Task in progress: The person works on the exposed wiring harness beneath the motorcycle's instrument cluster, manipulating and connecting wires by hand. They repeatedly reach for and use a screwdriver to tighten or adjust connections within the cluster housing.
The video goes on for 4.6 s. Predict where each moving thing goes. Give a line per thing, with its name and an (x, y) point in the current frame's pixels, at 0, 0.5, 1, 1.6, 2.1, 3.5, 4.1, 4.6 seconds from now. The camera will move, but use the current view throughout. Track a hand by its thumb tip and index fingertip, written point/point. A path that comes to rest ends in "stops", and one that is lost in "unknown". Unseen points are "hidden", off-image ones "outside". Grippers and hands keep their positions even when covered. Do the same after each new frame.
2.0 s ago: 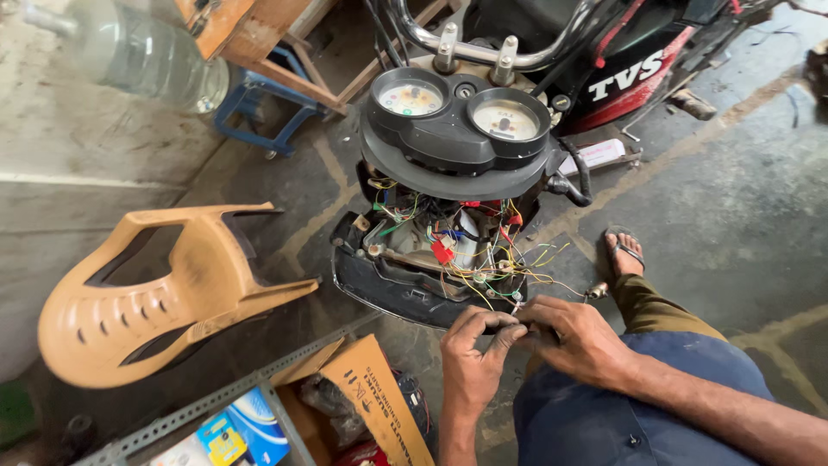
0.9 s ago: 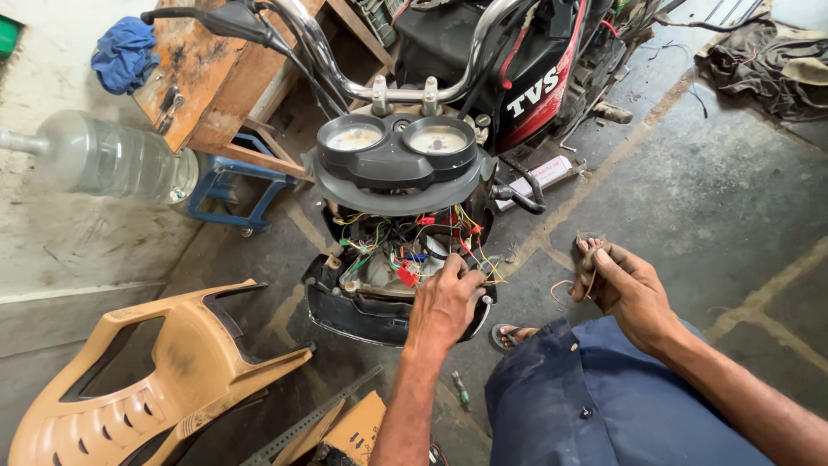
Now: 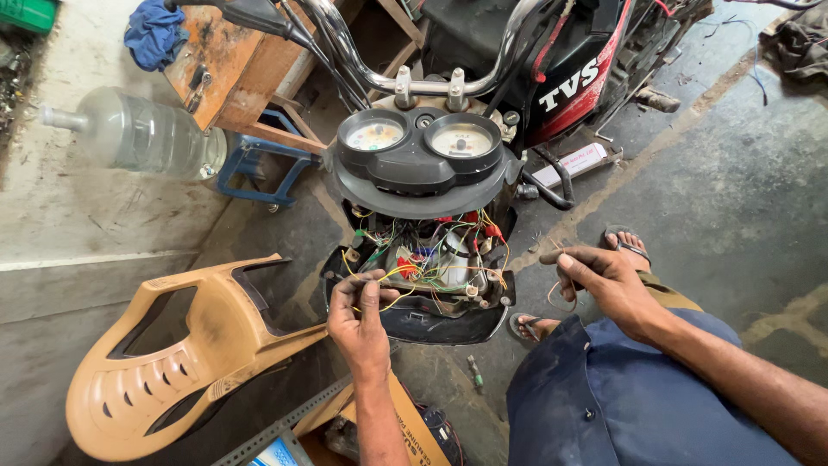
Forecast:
test bulb with wire leads: (563, 277) (557, 283) (593, 258) (591, 260) (586, 249) (594, 193) (594, 193) (543, 191)
multicolored harness wires: (420, 278) (424, 279) (440, 285) (451, 280) (463, 279) (460, 236) (467, 235) (477, 242)
left hand: (370, 284)/(369, 279) (366, 285)/(367, 282) (375, 292)/(374, 289) (395, 288)/(393, 282) (433, 305)/(416, 291) (493, 230)/(480, 229) (500, 227)/(495, 228) (492, 235)/(485, 236)
right hand: (564, 262)/(544, 262) (520, 285)/(505, 277) (557, 343)/(540, 329) (573, 321)/(556, 304) (574, 317)/(547, 296) (540, 221)/(538, 227) (520, 218)/(520, 216) (529, 139)/(515, 121)

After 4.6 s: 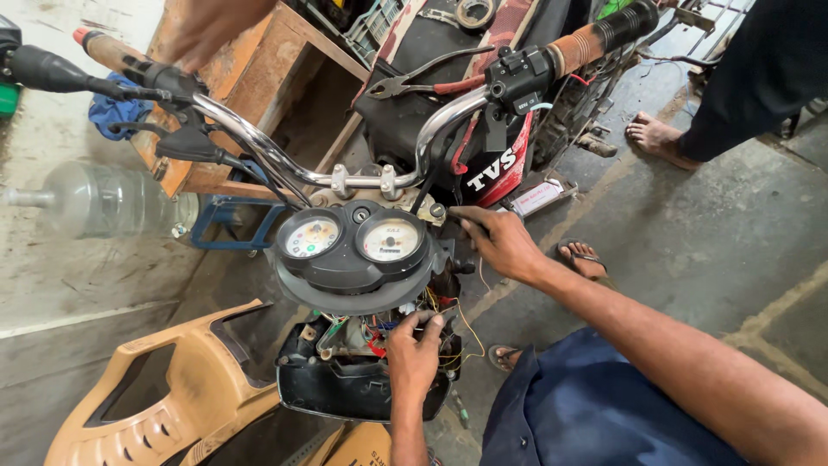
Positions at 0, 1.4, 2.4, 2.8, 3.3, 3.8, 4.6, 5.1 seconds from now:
test bulb with wire leads: (484, 274) (477, 263) (521, 194) (517, 181) (515, 188) (513, 198) (500, 245) (488, 256)
multicolored harness wires: (427, 324) (422, 325) (408, 318) (415, 316) (411, 319) (410, 322) (410, 320) (407, 326)
left hand: (439, 317)/(435, 316) (435, 313)/(434, 313) (451, 294)/(447, 293) (455, 294)/(450, 297) (452, 295)/(453, 299) stops
right hand: (467, 227)/(455, 209) (446, 196)/(431, 189) (553, 42)/(548, 30) (546, 49)/(529, 34) (564, 79)/(555, 72) (552, 39)/(552, 27) (455, 194)/(442, 186) (453, 189)/(433, 184)

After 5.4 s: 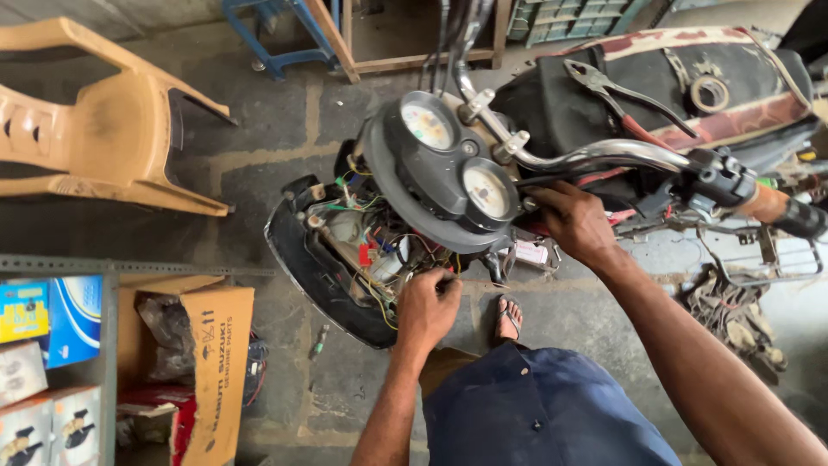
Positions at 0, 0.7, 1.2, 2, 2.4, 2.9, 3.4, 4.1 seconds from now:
test bulb with wire leads: (507, 265) (482, 265) (479, 318) (506, 297) (535, 335) (590, 339) (573, 321) (489, 333)
multicolored harness wires: (404, 274) (383, 276) (389, 278) (418, 259) (419, 291) (419, 291) (422, 284) (433, 276)
left hand: (458, 281)/(453, 278) (451, 283)/(449, 279) (460, 278)/(457, 281) (444, 248)/(434, 236) (558, 363)/(541, 339) (384, 276)/(383, 267) (420, 313)/(430, 302) (461, 309)/(461, 299)
right hand: (544, 207)/(530, 188) (542, 198)/(540, 185) (474, 294)/(476, 287) (498, 287)/(493, 274) (553, 311)/(535, 311) (622, 313)/(596, 313) (608, 306)/(583, 309) (493, 321)/(485, 319)

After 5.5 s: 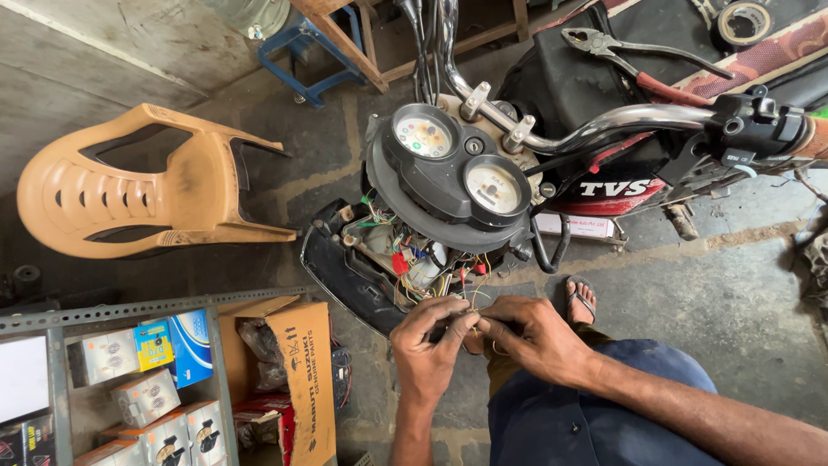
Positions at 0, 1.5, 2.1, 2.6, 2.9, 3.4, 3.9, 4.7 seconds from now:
test bulb with wire leads: (489, 324) (553, 256) (553, 246) (541, 238) (527, 268) (486, 356) (493, 353) (490, 364)
multicolored harness wires: (442, 287) (439, 289) (437, 289) (435, 285) (439, 287) (426, 298) (393, 298) (427, 305)
left hand: (473, 315)/(463, 302) (456, 318)/(455, 313) (457, 328)/(459, 323) (464, 326)/(466, 321) (478, 327)/(480, 322) (472, 340)/(470, 334) (364, 298)/(360, 282) (457, 368)/(474, 328)
right hand: (481, 328)/(477, 322) (544, 188)/(531, 167) (544, 189)/(529, 170) (546, 189)/(529, 167) (546, 257)/(533, 248) (493, 364)/(496, 353) (509, 379)/(507, 381) (506, 384)/(497, 377)

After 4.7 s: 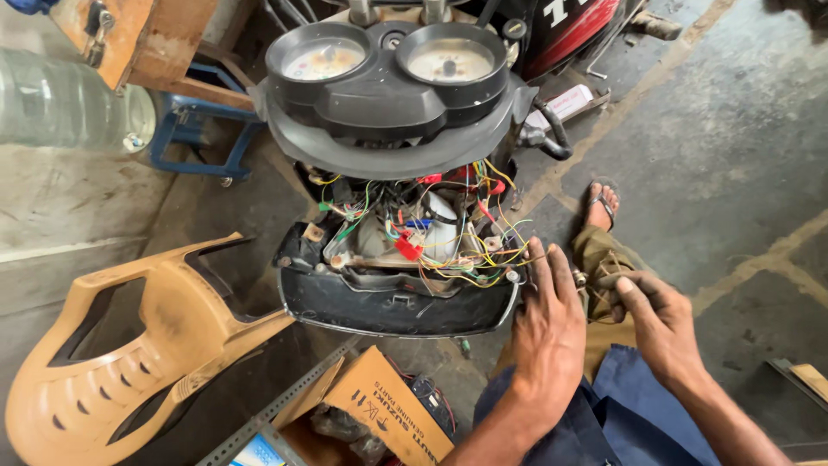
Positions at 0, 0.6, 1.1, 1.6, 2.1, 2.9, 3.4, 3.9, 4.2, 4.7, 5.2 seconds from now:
test bulb with wire leads: (589, 278) (606, 290) hidden outside outside outside stops
red-handled pliers: outside outside outside outside outside outside (698, 57) (643, 175) (641, 190) (641, 173) (703, 156)
multicolored harness wires: (476, 259) (483, 254) (475, 226) (489, 233) (495, 228) (499, 220) (502, 221) (504, 219) (503, 222) (497, 223) (499, 214)
left hand: (557, 305)/(545, 247) (563, 283)/(553, 249) (547, 245)/(530, 222) (578, 248)/(572, 248) (597, 245)/(574, 228) (599, 231)/(589, 237) (600, 220)/(595, 220) (600, 221)/(593, 221) (611, 213)/(606, 214) (640, 175)/(615, 213) (618, 189)/(609, 202)
right hand: (621, 288)/(604, 288) (632, 285)/(619, 282) unknown

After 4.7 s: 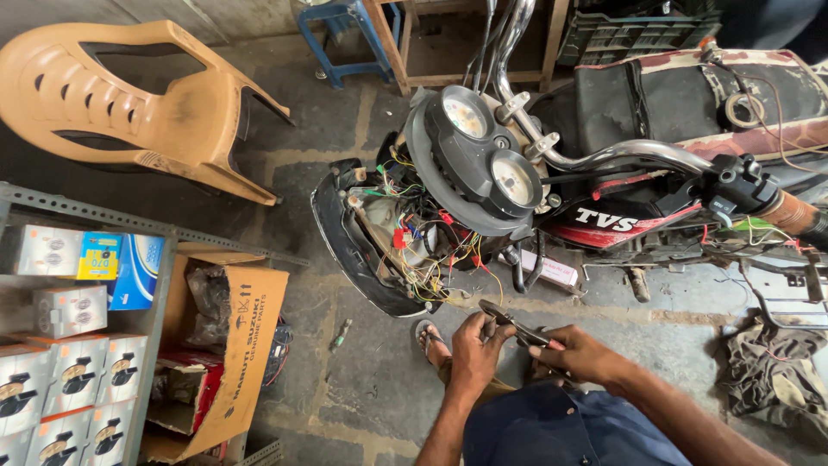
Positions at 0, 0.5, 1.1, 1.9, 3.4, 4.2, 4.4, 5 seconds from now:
test bulb with wire leads: (718, 58) (718, 58) (718, 58) outside (598, 296) (597, 296) (561, 305) (545, 236)
red-handled pliers: (520, 329) (547, 347) (658, 110) stops
left hand: (517, 328)/(490, 335) (502, 324)/(493, 326) (494, 331)/(489, 326) (495, 329)/(490, 319) (507, 316)/(508, 312) (490, 317)/(488, 322) (486, 319)/(486, 323) (481, 321)/(484, 328)
right hand: (531, 352)/(537, 365) (557, 373)/(551, 367) (648, 111)/(674, 119) outside (597, 303)/(573, 307) (598, 303)/(607, 286) (624, 290)/(591, 288) (595, 221)/(583, 251)

